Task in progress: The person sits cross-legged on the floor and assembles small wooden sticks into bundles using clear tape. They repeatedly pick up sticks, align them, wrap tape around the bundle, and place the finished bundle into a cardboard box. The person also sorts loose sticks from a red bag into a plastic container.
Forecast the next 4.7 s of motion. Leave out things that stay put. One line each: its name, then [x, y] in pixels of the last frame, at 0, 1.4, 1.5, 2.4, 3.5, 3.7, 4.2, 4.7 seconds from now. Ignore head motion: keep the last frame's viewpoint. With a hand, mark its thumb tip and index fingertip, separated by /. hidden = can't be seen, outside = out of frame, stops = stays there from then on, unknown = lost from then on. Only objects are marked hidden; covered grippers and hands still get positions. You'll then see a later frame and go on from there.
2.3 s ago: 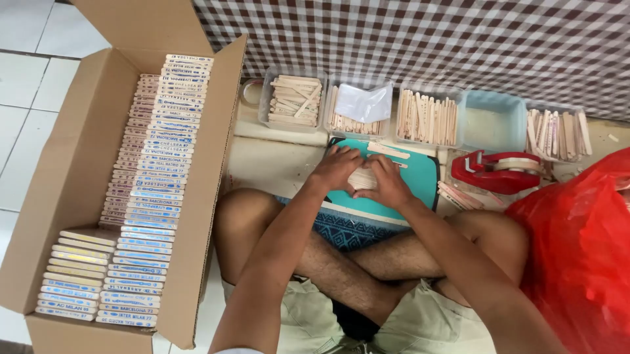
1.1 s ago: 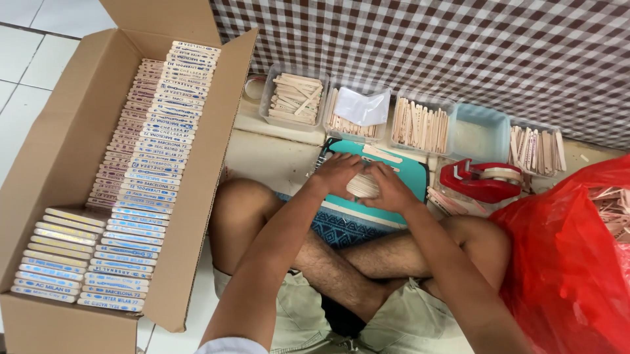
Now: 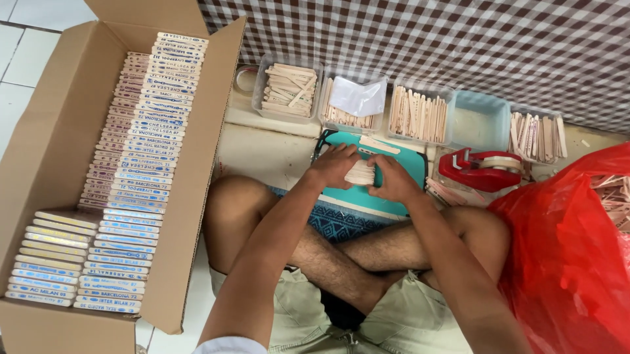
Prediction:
right hand: [370, 186]/[368, 163] [365, 186]/[370, 171] [365, 186]/[370, 170] [366, 181]/[363, 162] [367, 178]/[357, 156] [360, 180]/[356, 162] [363, 181]/[361, 165] [364, 178]/[361, 164]

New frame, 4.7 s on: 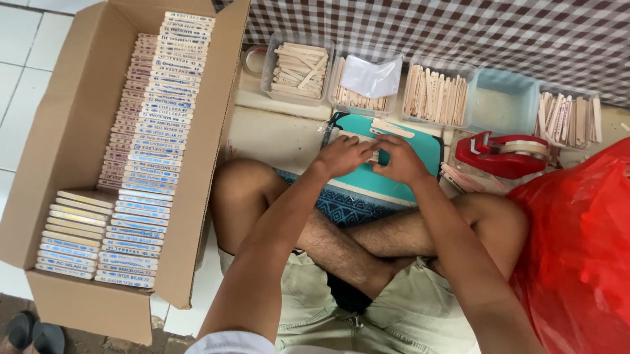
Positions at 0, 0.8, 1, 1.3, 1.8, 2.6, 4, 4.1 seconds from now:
left hand: [359, 159]/[374, 149] [352, 167]/[375, 146] [355, 161]/[373, 144] [359, 163]/[370, 142] [358, 165]/[364, 136] [365, 162]/[374, 134] [373, 157]/[371, 127] [372, 157]/[371, 126]
right hand: [374, 163]/[371, 149] [370, 165]/[373, 147] [369, 164]/[372, 147] [366, 163]/[368, 147] [370, 162]/[373, 145] [373, 163]/[377, 151] [377, 148]/[379, 146] [376, 150]/[378, 148]

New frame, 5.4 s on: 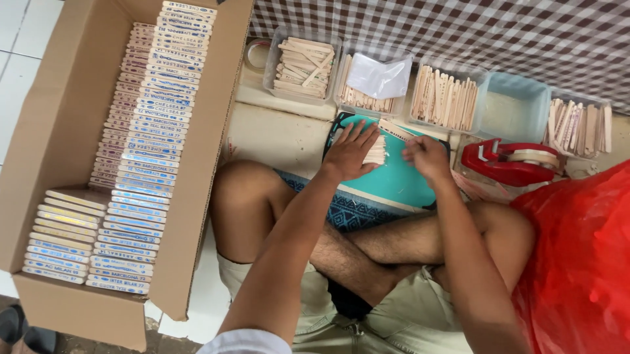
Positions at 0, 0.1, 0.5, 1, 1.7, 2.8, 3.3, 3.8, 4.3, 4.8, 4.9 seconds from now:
bundle of wooden sticks in clear wrap: [371, 150] [372, 150] [369, 152] [369, 153] [365, 154] [362, 166] [367, 160] stops
printed wooden stick: [398, 134] [394, 134] [394, 134] [394, 134] [391, 134] [379, 151] [402, 158] [392, 156] [390, 147] stops
plain wooden stick: [400, 131] [400, 131] [400, 131] [400, 131] [392, 129] [380, 147] [403, 156] [392, 156] [390, 147] stops
left hand: [379, 164]/[379, 132] [378, 163]/[377, 131] [379, 168]/[379, 131] [379, 168]/[379, 131] [359, 164]/[360, 135] [376, 137]/[377, 124] [371, 162]/[368, 140] [375, 164]/[372, 142] [375, 161]/[371, 142] [379, 170]/[380, 144] [380, 172]/[379, 148]
right hand: [412, 143]/[408, 144] [406, 143]/[399, 140] [403, 136]/[397, 128] [397, 152]/[397, 136] [394, 141]/[395, 133] [384, 154]/[383, 150] [405, 163]/[407, 159] [392, 159]/[392, 153] [395, 151]/[394, 147] [391, 151]/[388, 148] [389, 152]/[387, 149]

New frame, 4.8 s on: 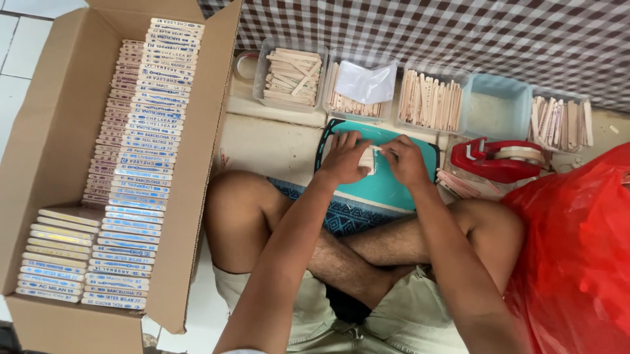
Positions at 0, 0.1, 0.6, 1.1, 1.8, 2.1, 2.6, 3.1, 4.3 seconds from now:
left hand: [371, 169]/[371, 143] [372, 171]/[370, 148] [368, 183]/[371, 142] [366, 184]/[373, 138] [369, 182]/[367, 150] [369, 184]/[374, 151] [372, 179]/[368, 138] [369, 173]/[367, 135] [371, 168]/[365, 132]
right hand: [381, 150]/[379, 147] [380, 152]/[377, 149] [380, 150]/[379, 151] [376, 151]/[377, 152] [404, 156]/[401, 148] [386, 157]/[383, 145] [385, 149]/[381, 136] [387, 148]/[384, 142] [411, 126]/[413, 130]

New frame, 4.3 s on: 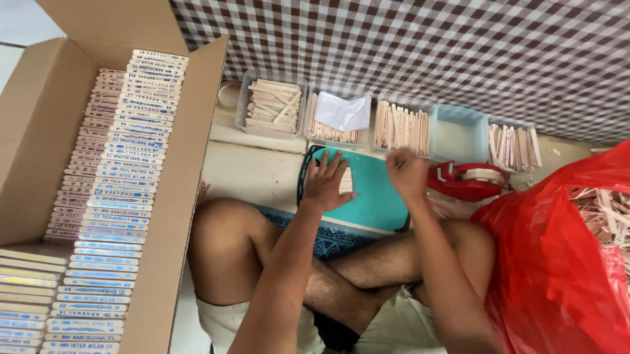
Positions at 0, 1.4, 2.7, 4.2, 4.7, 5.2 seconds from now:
wooden stick: hidden [365, 165] [336, 148] [366, 183] [357, 191] [363, 193]
left hand: [354, 195]/[347, 161] [361, 162]/[365, 162] [338, 143]/[347, 139] [341, 195]/[345, 167] stops
right hand: [389, 155]/[391, 158] [371, 184]/[374, 177] [399, 134]/[403, 132] [377, 186]/[365, 179] [362, 188]/[359, 185] [363, 195]/[361, 197]

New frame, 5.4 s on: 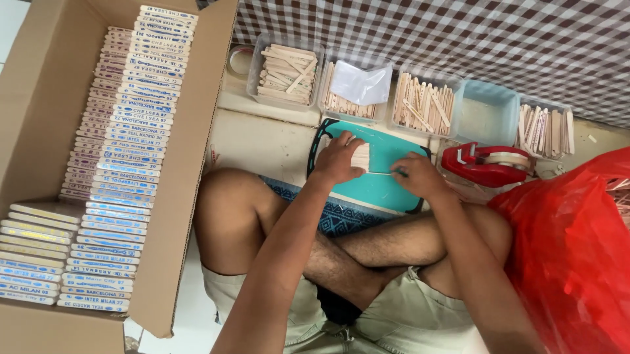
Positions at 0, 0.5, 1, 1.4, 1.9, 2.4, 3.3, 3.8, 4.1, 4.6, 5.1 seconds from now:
wooden stick: [382, 174] [382, 173] [366, 171] [371, 173] [388, 168] [384, 168] [378, 156] [379, 154] [379, 153] [386, 158] [386, 155]
left hand: [362, 171]/[363, 144] [363, 173]/[364, 143] [364, 171]/[363, 141] [360, 174]/[362, 140] [378, 156]/[381, 132] [351, 178]/[352, 148] [371, 186]/[362, 149] [370, 184]/[363, 148] [369, 186]/[364, 149] [367, 189]/[366, 154] [371, 186]/[375, 151]
right hand: [394, 174]/[390, 170] [393, 171]/[389, 167] [375, 166]/[372, 157] [374, 176]/[377, 165] [381, 160]/[379, 160] [383, 168]/[381, 163] [379, 157]/[379, 156] [381, 153]/[382, 156] [381, 153]/[380, 157] [403, 162]/[400, 158] [397, 158]/[392, 152]

